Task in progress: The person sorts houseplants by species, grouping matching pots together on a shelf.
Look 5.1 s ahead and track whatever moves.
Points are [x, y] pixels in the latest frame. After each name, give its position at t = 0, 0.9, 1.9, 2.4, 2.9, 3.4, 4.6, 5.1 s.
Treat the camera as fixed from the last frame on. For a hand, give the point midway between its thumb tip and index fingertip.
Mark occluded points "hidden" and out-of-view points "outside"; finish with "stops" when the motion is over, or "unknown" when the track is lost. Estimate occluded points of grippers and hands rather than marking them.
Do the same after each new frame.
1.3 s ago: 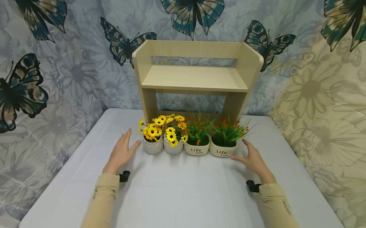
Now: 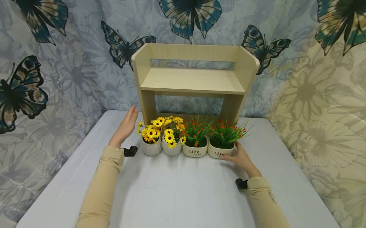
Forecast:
red-flowered plant in oval Life pot: [222, 142] [222, 142] [223, 144] [227, 141] [235, 125] [228, 107] [184, 70] [174, 65]
left hand: [140, 106] [142, 95] [143, 93] stops
right hand: [234, 148] [233, 146] [232, 148] [237, 145] [243, 132] [235, 114] [194, 76] [184, 69]

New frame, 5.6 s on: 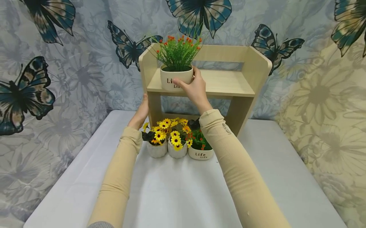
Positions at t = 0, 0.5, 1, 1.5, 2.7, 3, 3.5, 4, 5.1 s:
right hand: [187, 71] [184, 70] [184, 69] [196, 67] [230, 130] [227, 136] [221, 142] [214, 145] [210, 145]

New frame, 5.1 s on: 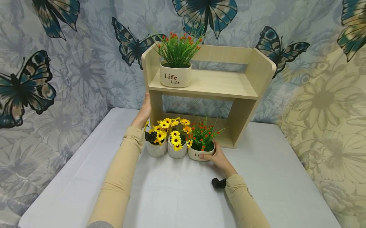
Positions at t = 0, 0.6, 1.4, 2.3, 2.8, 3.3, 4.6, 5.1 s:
red-flowered plant in oval Life pot: [202, 144] [206, 142] [222, 126] [230, 108] [235, 84] [234, 74] [227, 70] [226, 70]
right hand: [211, 147] [216, 146] [230, 131] [240, 114] [244, 89] [244, 77] [236, 74] [235, 74]

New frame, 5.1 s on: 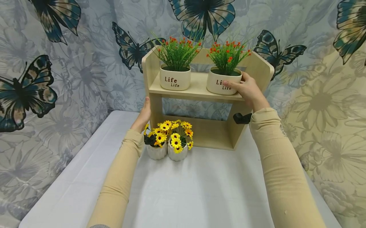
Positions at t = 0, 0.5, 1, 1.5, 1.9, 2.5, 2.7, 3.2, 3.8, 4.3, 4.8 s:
right hand: [233, 76] [235, 75] [237, 75] [244, 79] [235, 91] [214, 125] [206, 135] [195, 146] [185, 144] [182, 145] [181, 145]

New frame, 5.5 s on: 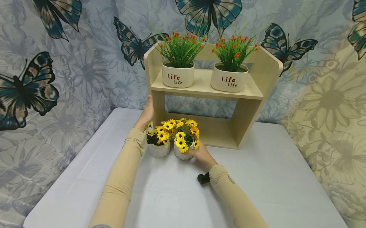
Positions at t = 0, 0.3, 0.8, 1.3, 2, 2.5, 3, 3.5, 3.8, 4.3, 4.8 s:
yellow daisies in round white pot: [185, 141] [188, 138] [193, 129] [186, 128] [184, 125] stops
right hand: [190, 143] [193, 140] [196, 132] [192, 129] [191, 127] [188, 127] [187, 127] [194, 132] [195, 137] [187, 143] [177, 145]

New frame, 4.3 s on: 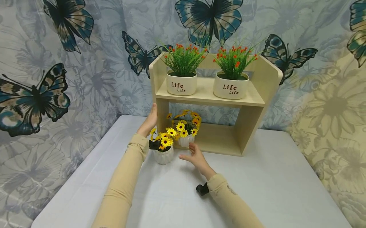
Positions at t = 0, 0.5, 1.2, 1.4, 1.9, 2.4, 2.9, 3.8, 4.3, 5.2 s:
yellow daisies in round white pot: [164, 147] [164, 147] [164, 147] [164, 147] [164, 147] [165, 148] [169, 153] [186, 157] [204, 151] [220, 136]
right hand: [190, 149] [180, 151] [170, 149] [169, 148] [167, 148] [167, 149] [174, 153] [189, 159] [206, 154] [226, 136]

